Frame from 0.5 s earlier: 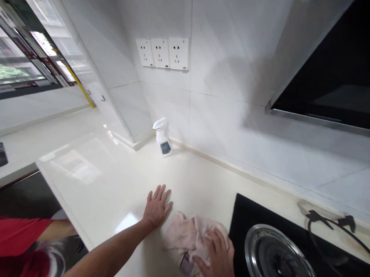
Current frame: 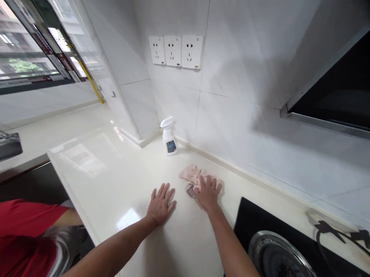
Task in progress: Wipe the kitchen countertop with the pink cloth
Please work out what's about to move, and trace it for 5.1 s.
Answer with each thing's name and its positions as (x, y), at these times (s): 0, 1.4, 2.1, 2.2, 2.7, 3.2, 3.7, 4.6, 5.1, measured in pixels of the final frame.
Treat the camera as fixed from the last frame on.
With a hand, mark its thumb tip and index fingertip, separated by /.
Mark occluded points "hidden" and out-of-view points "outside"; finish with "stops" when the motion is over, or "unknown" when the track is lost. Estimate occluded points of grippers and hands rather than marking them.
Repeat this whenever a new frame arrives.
pink cloth: hidden (230, 186) (243, 196) (246, 196) (236, 214) (223, 238) (237, 194) (235, 200) (233, 204)

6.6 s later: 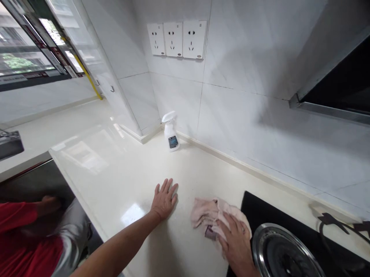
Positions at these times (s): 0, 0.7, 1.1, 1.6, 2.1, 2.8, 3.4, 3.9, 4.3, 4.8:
pink cloth: (219, 219) (236, 182) (260, 190) (265, 188) (228, 170) (193, 219) (216, 190) (197, 189) (192, 238) (226, 178)
right hand: (221, 233)/(217, 222) (244, 188)/(247, 178) (269, 197)/(271, 191) (261, 189)/(273, 191) (221, 172)/(232, 169) (188, 236)/(192, 221) (216, 200)/(219, 191) (194, 205)/(198, 192) (195, 261)/(194, 244) (226, 190)/(231, 182)

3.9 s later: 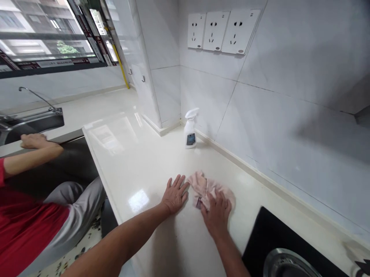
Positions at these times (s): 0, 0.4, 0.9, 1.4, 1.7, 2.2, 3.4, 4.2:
pink cloth: (209, 191) (198, 238) (241, 186) (226, 214) (212, 229) hidden (245, 185) (212, 222)
right hand: (203, 205)/(209, 194) (197, 262)/(199, 245) (239, 198)/(246, 191) (220, 225)/(228, 218) (210, 247)/(216, 239) unknown

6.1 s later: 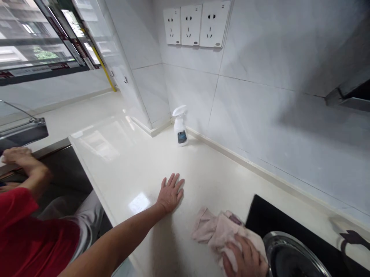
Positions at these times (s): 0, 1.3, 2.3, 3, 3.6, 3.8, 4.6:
pink cloth: (228, 235) hidden (206, 173) (220, 210) (219, 164) (204, 176) (232, 185)

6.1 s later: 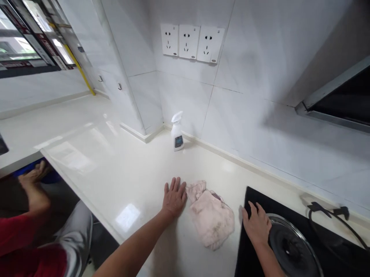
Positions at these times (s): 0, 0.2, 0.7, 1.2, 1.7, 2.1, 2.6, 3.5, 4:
pink cloth: (210, 215) (210, 215) (211, 216) (212, 199) (188, 161) (177, 194) (194, 188) (169, 198) (195, 209)
left hand: (185, 193)/(185, 183) (184, 193)/(186, 184) (200, 211)/(201, 195) (221, 231)/(225, 210) (199, 173)/(199, 163) (189, 213)/(192, 198) (206, 206)/(207, 190) (180, 215)/(183, 200) (201, 240)/(207, 219)
right hand: (243, 210)/(249, 204) (242, 207)/(250, 202) (237, 208)/(242, 199) stops

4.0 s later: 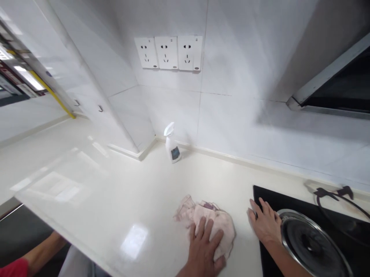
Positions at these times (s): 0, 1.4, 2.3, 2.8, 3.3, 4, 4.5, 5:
pink cloth: (207, 223) (169, 221) (193, 189) (173, 219) (185, 167) (231, 189) (208, 210) (204, 176)
left hand: (221, 258)/(222, 234) (182, 239)/(183, 220) (208, 205)/(205, 190) (186, 240)/(188, 220) (201, 177)/(196, 165) (247, 214)/(245, 196) (217, 237)/(220, 216) (221, 190)/(217, 175)

